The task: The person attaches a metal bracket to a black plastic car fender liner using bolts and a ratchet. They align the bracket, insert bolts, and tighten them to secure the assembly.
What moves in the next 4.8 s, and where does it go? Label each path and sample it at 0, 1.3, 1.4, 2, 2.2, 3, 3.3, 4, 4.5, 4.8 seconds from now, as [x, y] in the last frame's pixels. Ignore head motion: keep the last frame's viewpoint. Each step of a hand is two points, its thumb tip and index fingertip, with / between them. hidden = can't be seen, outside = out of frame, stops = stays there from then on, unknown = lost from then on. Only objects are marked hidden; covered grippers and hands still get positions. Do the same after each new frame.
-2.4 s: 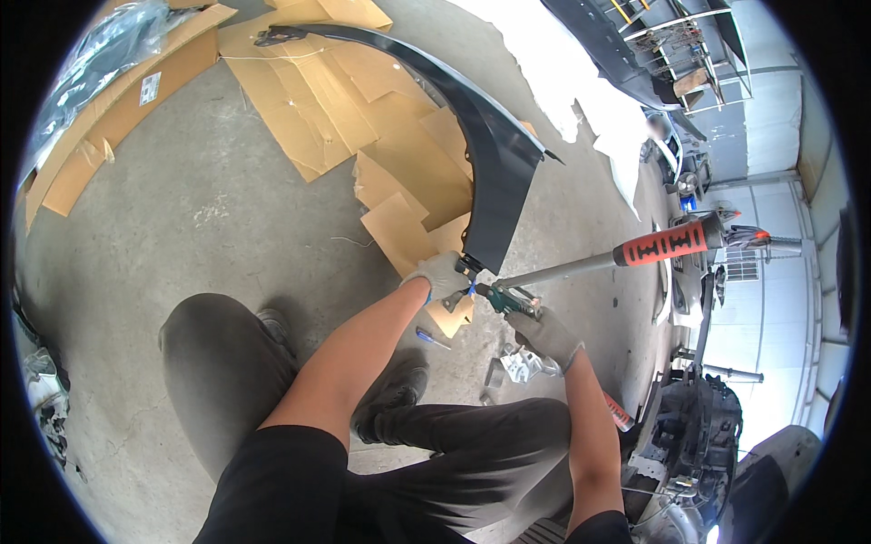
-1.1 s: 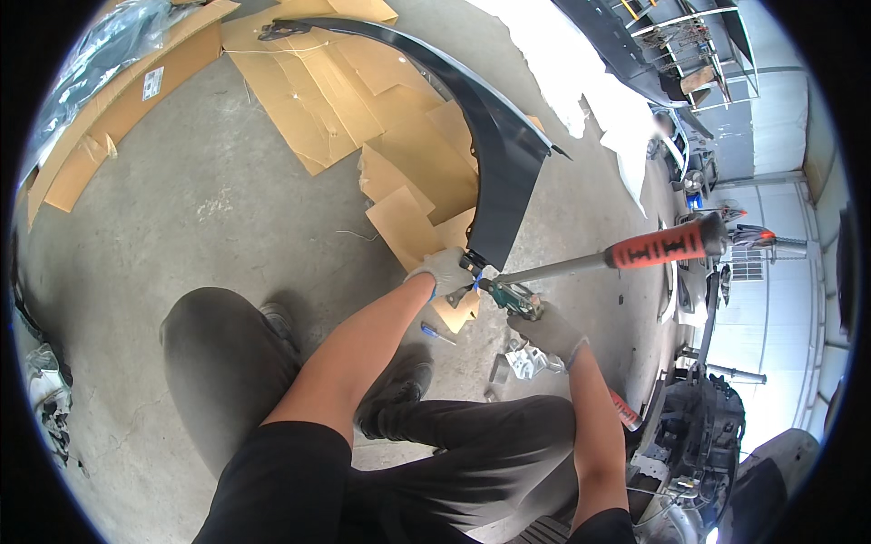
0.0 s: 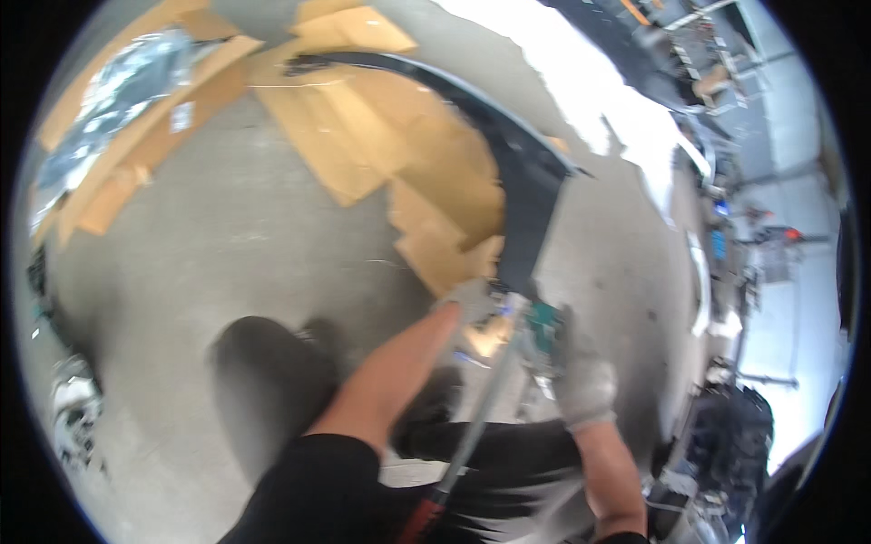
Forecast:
long-handled rivet gun with green head and red grips: [540, 333] [517, 352] [517, 352] [516, 349] [516, 348] [513, 345] [513, 341] [510, 338] [520, 338] [512, 336]
left hand: [496, 303]/[489, 301] [488, 318]/[482, 307] stops
right hand: [567, 357]/[571, 309] [533, 381]/[531, 333] [534, 381]/[531, 333] [532, 377]/[530, 331] [533, 377]/[531, 331] [533, 375]/[531, 328] [533, 370]/[531, 325] [539, 352]/[527, 317] [553, 328]/[531, 312] [546, 328]/[527, 312]

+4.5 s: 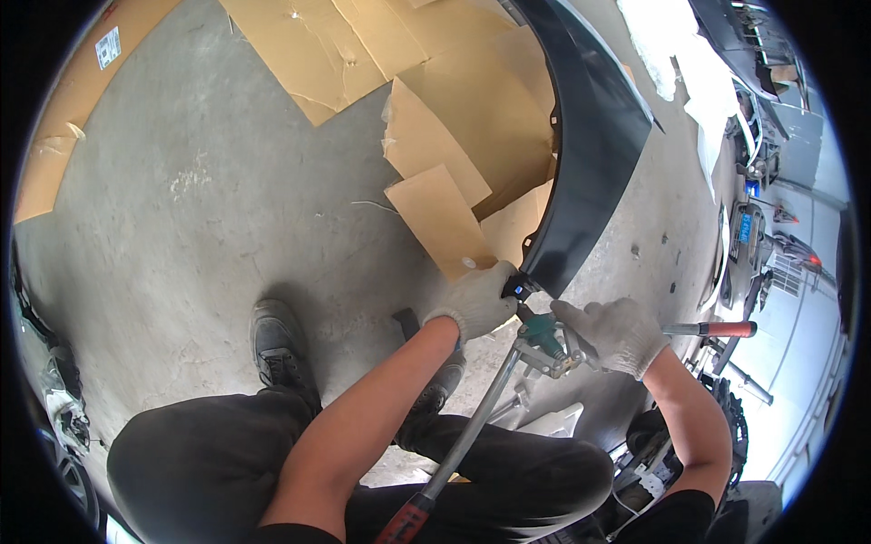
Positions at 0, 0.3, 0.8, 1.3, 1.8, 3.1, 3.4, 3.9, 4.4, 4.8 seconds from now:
long-handled rivet gun with green head and red grips: [542, 336] [533, 335] [507, 322] [499, 316] [492, 304] [523, 351] [487, 309] [483, 316] [489, 315] [512, 312]
black car fender: [593, 90] [589, 93] [583, 92] [596, 89] [596, 89] [596, 89] [596, 89] [566, 91] [571, 93] [585, 103]
left hand: [510, 301]/[504, 281] [502, 298]/[503, 279] [473, 288]/[489, 251] [407, 267]/[410, 243] [422, 402]/[392, 368] [352, 412]/[334, 376] [367, 302]/[363, 282] [461, 286]/[461, 271] [463, 290]/[461, 276] [476, 286]/[476, 280]
right hand: [587, 333]/[563, 303] [579, 336]/[558, 304] [552, 327]/[532, 301] [533, 315]/[522, 299] [520, 310]/[516, 295] [570, 429]/[579, 425] [561, 420]/[572, 426] [558, 425]/[568, 425] [569, 431]/[579, 429] [571, 436]/[578, 437]

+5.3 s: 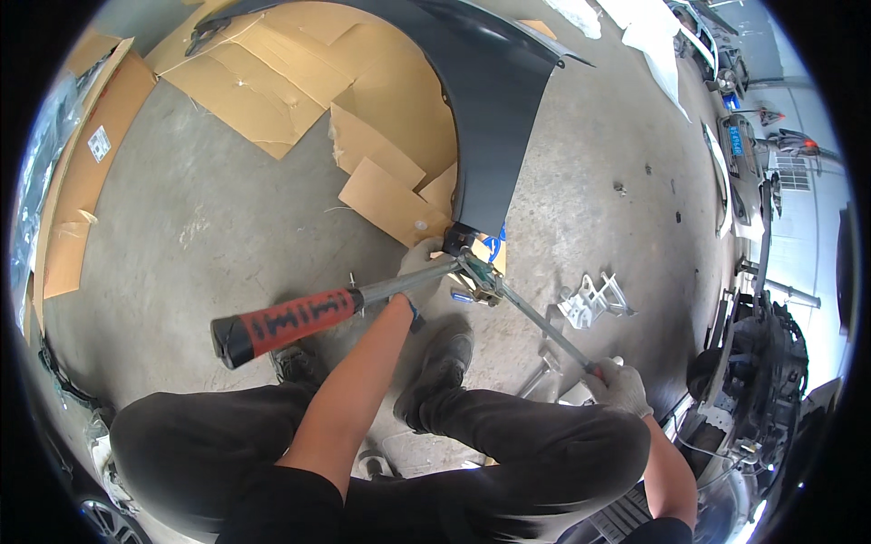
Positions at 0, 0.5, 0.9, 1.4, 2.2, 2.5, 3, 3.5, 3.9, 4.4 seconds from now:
long-handled rivet gun with green head and red grips: [480, 276] [473, 280] [479, 277] [472, 275] [463, 270] stops
left hand: [447, 255]/[447, 245] [448, 257]/[452, 247] [451, 254]/[453, 247] [430, 257]/[435, 254] [344, 277]/[333, 270] [420, 247]/[414, 243] [443, 251]/[435, 251] [439, 247]/[439, 254] [437, 244]/[429, 241] [438, 254]/[435, 258]
right hand: [587, 378]/[598, 378] [584, 382]/[596, 381] [576, 384]/[590, 383] [573, 376]/[584, 374] stops

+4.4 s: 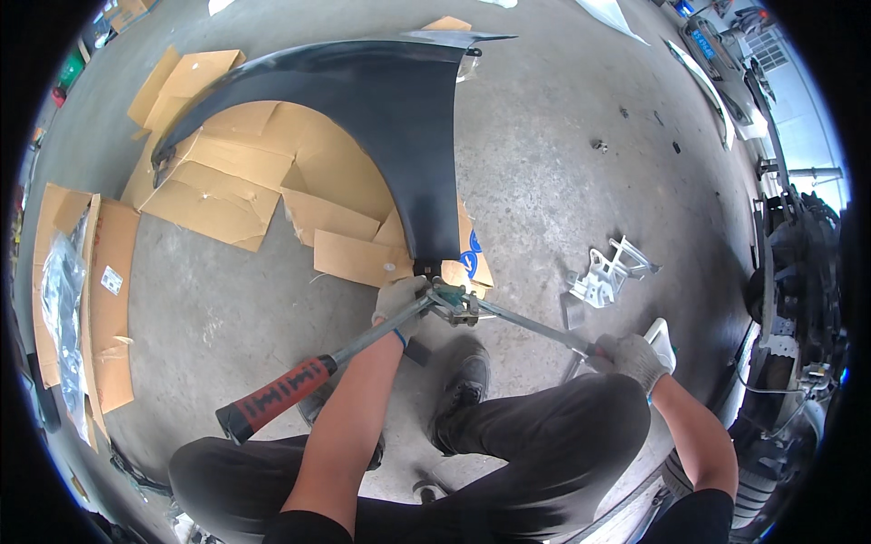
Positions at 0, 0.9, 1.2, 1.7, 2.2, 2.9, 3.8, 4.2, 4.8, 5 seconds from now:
long-handled rivet gun with green head and red grips: [453, 302] [451, 313] [438, 325] [437, 354] [451, 381] [482, 404] [439, 349] [454, 393] [485, 422] [467, 414]
left hand: [426, 287]/[425, 291] [290, 418]/[290, 405] [280, 410]/[280, 402] [292, 419]/[315, 389] [364, 445]/[388, 419] [431, 437]/[451, 437] [241, 365]/[266, 344] [235, 404]/[245, 417] [449, 432]/[468, 443] [364, 436]/[372, 457]
right hand: [591, 363]/[603, 356] [593, 359]/[604, 353] [616, 371]/[622, 361] [607, 403]/[590, 382] [585, 424]/[568, 428] [521, 443]/[504, 425] [640, 379]/[619, 378] [647, 420]/[632, 427] [503, 452]/[484, 427] [541, 445]/[527, 419]

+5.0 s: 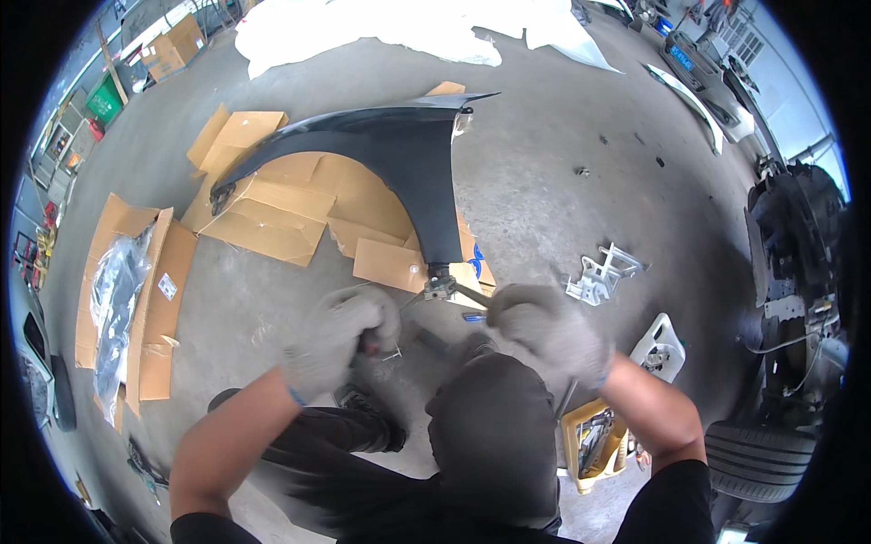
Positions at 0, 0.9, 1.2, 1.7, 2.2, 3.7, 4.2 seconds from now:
long-handled rivet gun with green head and red grips: [440, 287] [444, 295] [429, 293] [435, 291] [483, 289] [543, 293] [543, 293]
left hand: [379, 313]/[383, 338] [320, 328]/[330, 336] [302, 391]/[307, 381] [302, 363]/[311, 350] [472, 271]/[482, 285] [417, 287]/[422, 278] [418, 281]/[425, 269]
right hand: [506, 336]/[495, 324] [606, 329]/[597, 337] [603, 328]/[593, 336] [617, 292]/[607, 298] [526, 291]/[516, 293] [468, 324]/[480, 312] [422, 293]/[427, 290]

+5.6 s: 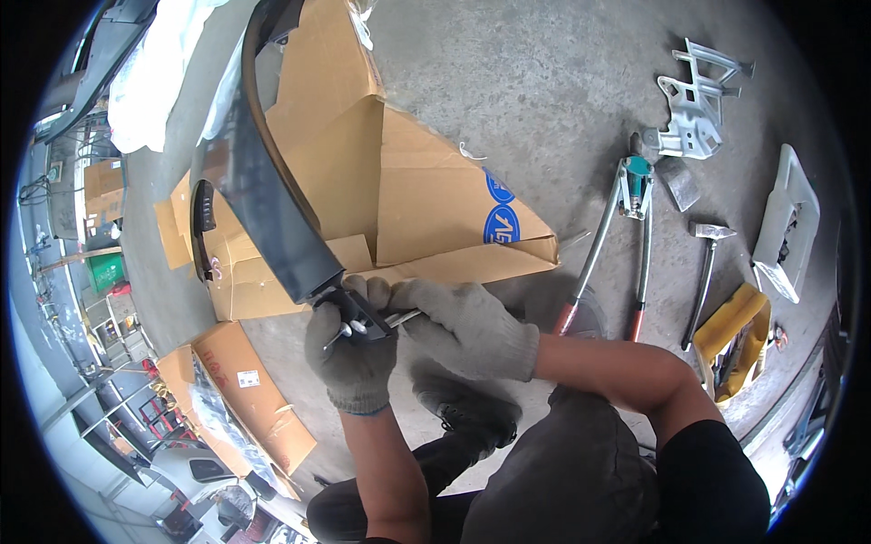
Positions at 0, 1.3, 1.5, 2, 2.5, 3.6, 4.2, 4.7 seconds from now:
long-handled rivet gun with green head and red grips: [636, 185] [636, 185] [636, 185] [636, 185] [636, 185] [650, 172] [653, 169] [556, 395]
black car fender: [248, 170] [250, 171] [266, 161] [285, 152] [276, 157] [272, 170] [242, 174] [242, 174]
small metal bracket: [400, 318] [416, 313] [430, 309] [475, 291] [481, 287] stops
left hand: [317, 309]/[344, 291] [349, 322]/[360, 281] [382, 319]/[385, 284] [412, 307]/[421, 267] [429, 302]/[428, 274] [458, 279]/[461, 265] [561, 355]/[558, 330] [396, 447]/[386, 428]
right hand: [413, 326]/[399, 299] [425, 319]/[413, 300] [438, 314]/[428, 296] [483, 304]/[482, 293] [492, 293]/[488, 290] [657, 200]/[661, 203] [688, 220]/[694, 198] [654, 337]/[664, 301]

